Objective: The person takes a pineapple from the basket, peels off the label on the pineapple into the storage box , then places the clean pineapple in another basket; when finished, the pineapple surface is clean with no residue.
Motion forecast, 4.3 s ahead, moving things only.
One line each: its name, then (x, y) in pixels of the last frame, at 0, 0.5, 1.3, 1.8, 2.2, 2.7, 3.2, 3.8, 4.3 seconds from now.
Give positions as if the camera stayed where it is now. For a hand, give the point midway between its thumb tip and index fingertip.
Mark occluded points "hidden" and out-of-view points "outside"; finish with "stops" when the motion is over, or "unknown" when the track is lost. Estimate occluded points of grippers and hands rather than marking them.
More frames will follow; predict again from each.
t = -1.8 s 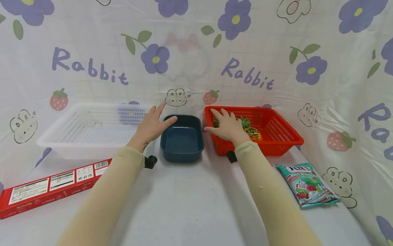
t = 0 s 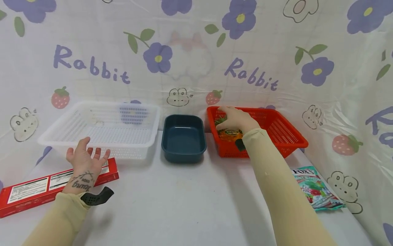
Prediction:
small pineapple: (228, 131) (228, 131) (226, 131) (225, 131) (225, 131) (226, 130) (228, 126) (227, 115) (210, 122)
round black and gold sticker label: (232, 131) hidden hidden hidden hidden hidden hidden (232, 110) (219, 119)
right hand: (218, 119) (222, 126) (223, 132) (224, 133) (223, 134) (224, 135) (226, 129) (226, 117) (215, 126)

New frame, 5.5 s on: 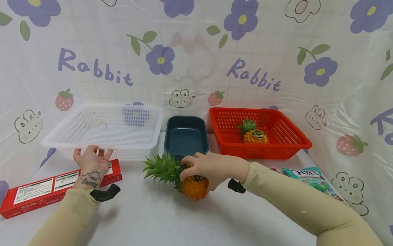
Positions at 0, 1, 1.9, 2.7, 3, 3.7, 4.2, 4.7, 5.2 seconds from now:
small pineapple: (183, 180) (183, 187) (185, 185) (186, 181) (186, 176) (184, 172) stops
round black and gold sticker label: (198, 178) (197, 185) (198, 180) (198, 177) (198, 171) (197, 167) stops
left hand: (101, 141) (142, 146) (173, 172) (173, 172) (173, 169) (172, 165) stops
right hand: (198, 181) (196, 187) (202, 172) (202, 175) (202, 170) (201, 166) (208, 154) (198, 156) (199, 158)

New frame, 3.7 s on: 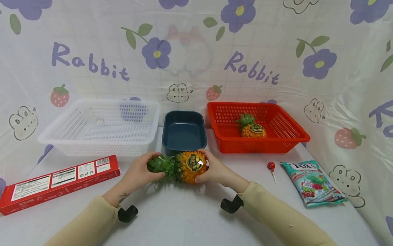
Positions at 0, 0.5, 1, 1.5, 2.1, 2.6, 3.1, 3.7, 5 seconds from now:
round black and gold sticker label: (195, 163) (195, 163) (194, 164) (193, 163) (191, 163) (186, 126) (189, 134) (190, 133) (194, 147)
right hand: (199, 161) (206, 149) (196, 151) (197, 154) (195, 155) (193, 126) (193, 133) (195, 133) (234, 115)

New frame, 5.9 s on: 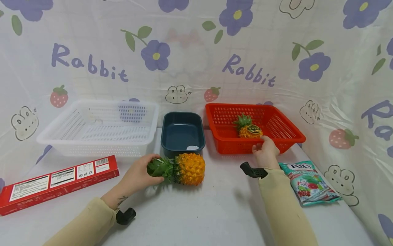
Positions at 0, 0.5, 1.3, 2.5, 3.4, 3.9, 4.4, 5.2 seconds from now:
small pineapple: (181, 169) (181, 169) (183, 171) (185, 173) (170, 186) (164, 186) (163, 186) (158, 186)
left hand: (170, 164) (169, 164) (195, 155) (201, 167) (183, 189) (180, 185) (184, 174) (174, 183)

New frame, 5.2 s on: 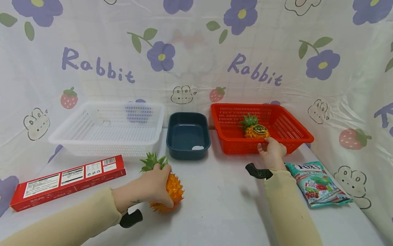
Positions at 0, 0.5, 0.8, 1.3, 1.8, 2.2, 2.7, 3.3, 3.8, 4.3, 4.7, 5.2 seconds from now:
small pineapple: (163, 186) (161, 188) (161, 189) (160, 194) (162, 155) (146, 114) (138, 119) (138, 126) (141, 131) stops
left hand: (179, 183) (179, 184) (179, 185) (177, 189) (172, 155) (160, 118) (152, 120) (153, 128) (156, 122) (145, 98) (113, 103) (88, 134)

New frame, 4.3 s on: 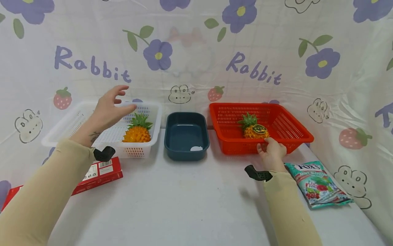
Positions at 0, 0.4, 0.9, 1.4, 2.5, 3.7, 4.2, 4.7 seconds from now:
left hand: (142, 98) (109, 103) (83, 136) (94, 138) (94, 138) (91, 137) stops
right hand: (269, 137) (269, 137) (269, 137) (269, 137) (263, 102) (246, 126) (250, 132) (249, 131)

